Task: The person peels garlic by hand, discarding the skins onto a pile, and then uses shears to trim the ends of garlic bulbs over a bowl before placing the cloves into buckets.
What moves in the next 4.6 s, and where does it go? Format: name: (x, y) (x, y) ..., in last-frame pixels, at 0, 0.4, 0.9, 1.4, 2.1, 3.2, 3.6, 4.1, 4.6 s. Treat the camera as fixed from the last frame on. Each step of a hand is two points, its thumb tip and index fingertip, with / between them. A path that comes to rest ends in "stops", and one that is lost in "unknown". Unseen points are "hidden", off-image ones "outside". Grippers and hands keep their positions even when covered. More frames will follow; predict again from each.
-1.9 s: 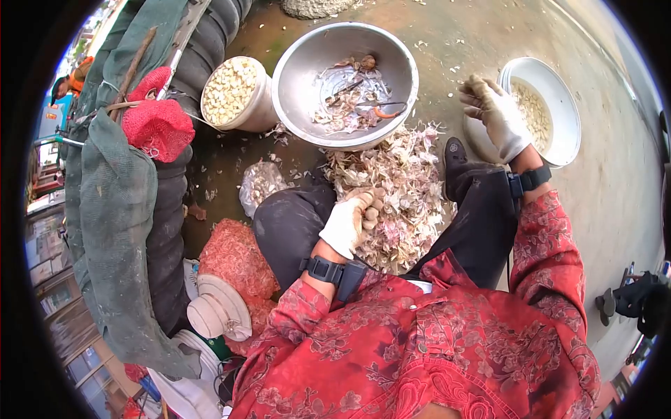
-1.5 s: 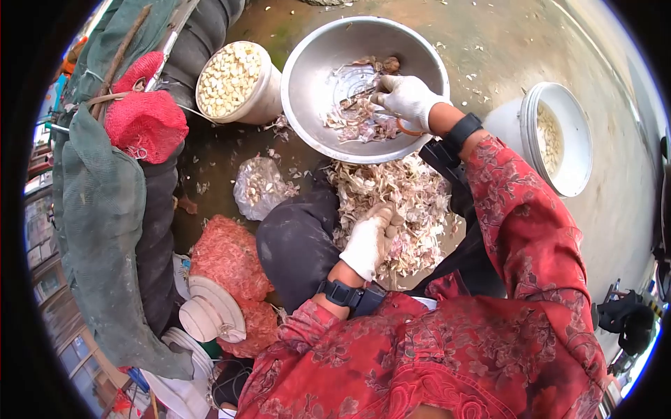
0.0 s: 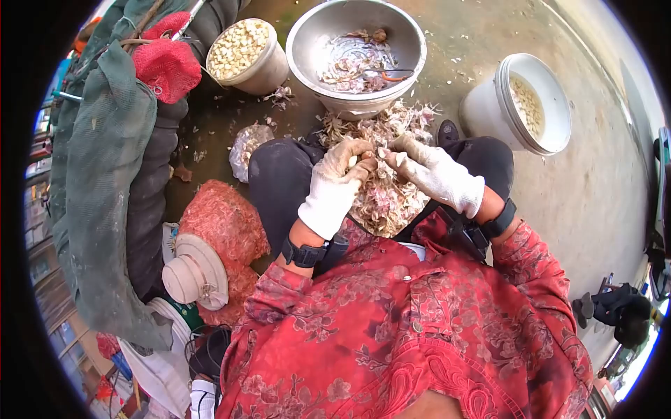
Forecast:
garlic clove with papery skin: (380, 154) (376, 184) (378, 197) (368, 192) (382, 220) (388, 229) (388, 227) (384, 207) (383, 201)
left hand: (365, 164)/(369, 147) (367, 189)/(371, 172) (370, 211)/(378, 189) (365, 201)/(372, 186) (361, 209)/(371, 208) (378, 225)/(381, 226) (371, 220)/(377, 221) (365, 199)/(379, 201) (361, 194)/(379, 193)
right hand: (392, 160)/(390, 153) (392, 190)/(389, 179) (394, 207)/(382, 200) (409, 195)/(400, 190) (394, 233)/(391, 214) (406, 235)/(389, 230) (402, 236)/(383, 229) (399, 218)/(386, 215) (403, 206)/(388, 204)

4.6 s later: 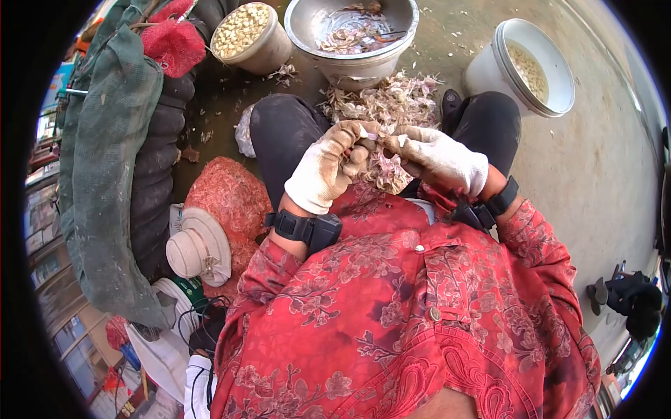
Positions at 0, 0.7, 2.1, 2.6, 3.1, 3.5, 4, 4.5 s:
garlic clove with papery skin: (374, 137) (367, 137) (358, 143) (359, 147) (357, 155) (354, 149) (355, 144) (359, 143)
left hand: (350, 130)/(370, 130) (343, 140)/(357, 132) (346, 139)/(358, 136) (342, 152)/(351, 139) (350, 156)/(353, 140) (340, 149)/(348, 141) (342, 141)/(353, 140) (347, 139)/(358, 135)
right hand: (394, 139)/(380, 142) (395, 168)/(374, 148) (386, 170)/(369, 164) (388, 172)/(368, 161) (373, 156)/(384, 183) (371, 152)/(379, 181) (373, 142)/(375, 168) (366, 149)/(368, 164)

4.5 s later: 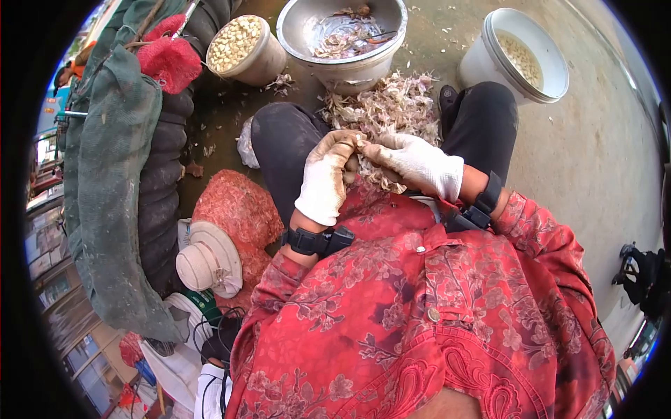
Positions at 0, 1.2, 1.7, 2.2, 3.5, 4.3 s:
garlic clove with papery skin: (359, 144) (364, 151) (359, 144) hidden hidden (373, 149)
left hand: (346, 140)/(357, 136) (350, 150)/(361, 144) (346, 144)/(362, 139) (364, 143)/(376, 145) (356, 133)/(379, 130) (362, 164)/(368, 143)
right hand: (366, 148)/(370, 164) (377, 155)/(384, 178) (394, 125)/(390, 142) (381, 150)/(377, 141) (392, 131)/(391, 125) (386, 153)/(385, 156)

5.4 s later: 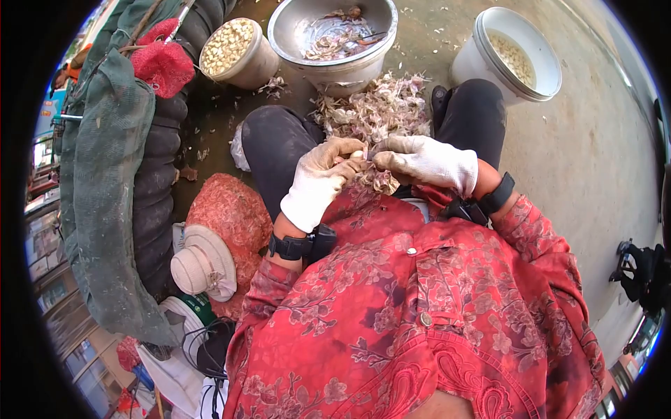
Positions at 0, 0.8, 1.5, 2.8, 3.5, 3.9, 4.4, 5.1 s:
garlic clove with papery skin: (359, 155) (354, 153) (359, 153) (359, 155) (344, 142) (351, 147) (359, 150) (362, 154)
left hand: (354, 165)/(360, 147) (346, 167)/(358, 145) (351, 162)/(362, 145) (341, 155)/(357, 148) (337, 147)/(350, 133) (345, 161)/(351, 136) (352, 164)/(359, 142) (353, 165)/(363, 143)
right hand: (379, 161)/(377, 163) (384, 163)/(389, 152) (375, 165)/(376, 156) (369, 162)/(367, 174) (368, 171)/(369, 175) (376, 154)/(383, 171) (384, 155)/(383, 176) (379, 155)/(389, 182)

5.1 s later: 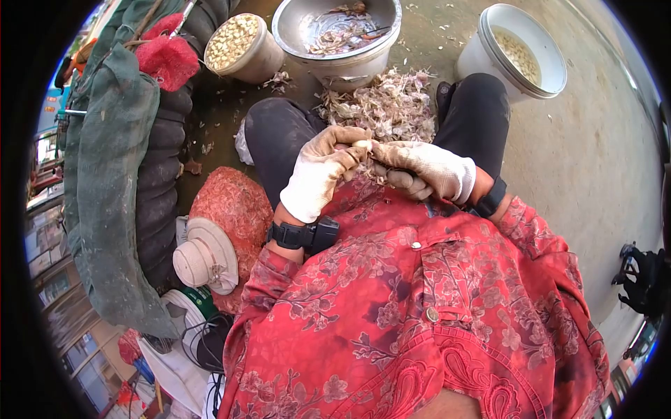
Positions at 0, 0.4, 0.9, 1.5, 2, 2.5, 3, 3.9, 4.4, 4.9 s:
garlic clove with papery skin: (364, 145) (363, 142) (366, 139) (362, 136) (366, 140) (369, 140) (369, 140) (357, 138) (357, 131) (371, 141)
left hand: (354, 156)/(364, 134) (351, 156)/(362, 136) (355, 153)/(366, 132) (352, 147)/(362, 129) (358, 151)/(367, 134) (356, 145)/(367, 134) (354, 144)/(364, 135) (346, 138)/(354, 133) (332, 133)/(346, 127) (346, 143)/(358, 137)
right hand: (380, 146)/(390, 173) (384, 139)/(386, 167) (384, 143)/(390, 170) (387, 134)/(397, 162) (385, 139)/(390, 165) (385, 141)/(387, 163) (386, 143)/(396, 166) (377, 126)/(380, 149) (383, 130)/(379, 151) (389, 139)/(391, 169)

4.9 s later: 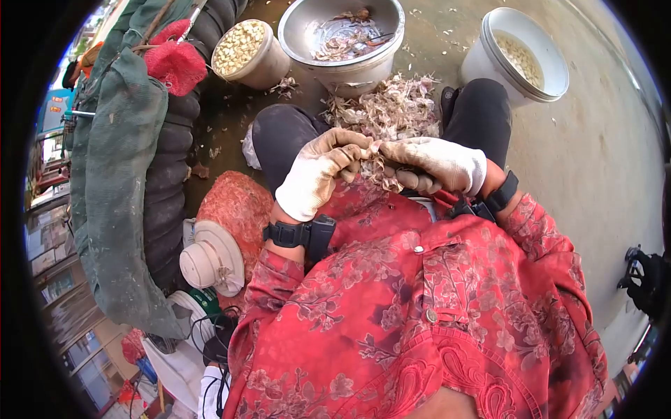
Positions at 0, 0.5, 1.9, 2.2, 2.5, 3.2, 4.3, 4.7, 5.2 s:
left hand: (350, 149)/(362, 143) (355, 154)/(366, 148) (351, 143)/(364, 135) (347, 142)/(360, 130) (347, 140)/(359, 126) (353, 145)/(364, 137) (362, 151)/(369, 133) (356, 146)/(363, 128) (362, 151)/(367, 134)
right hand: (392, 145)/(393, 173) (388, 158)/(395, 183) (379, 152)/(389, 174) (380, 143)/(388, 167) (389, 139)/(377, 152) (388, 157)/(392, 147) (380, 139)/(378, 158) (386, 141)/(385, 154) (387, 161)/(393, 155)

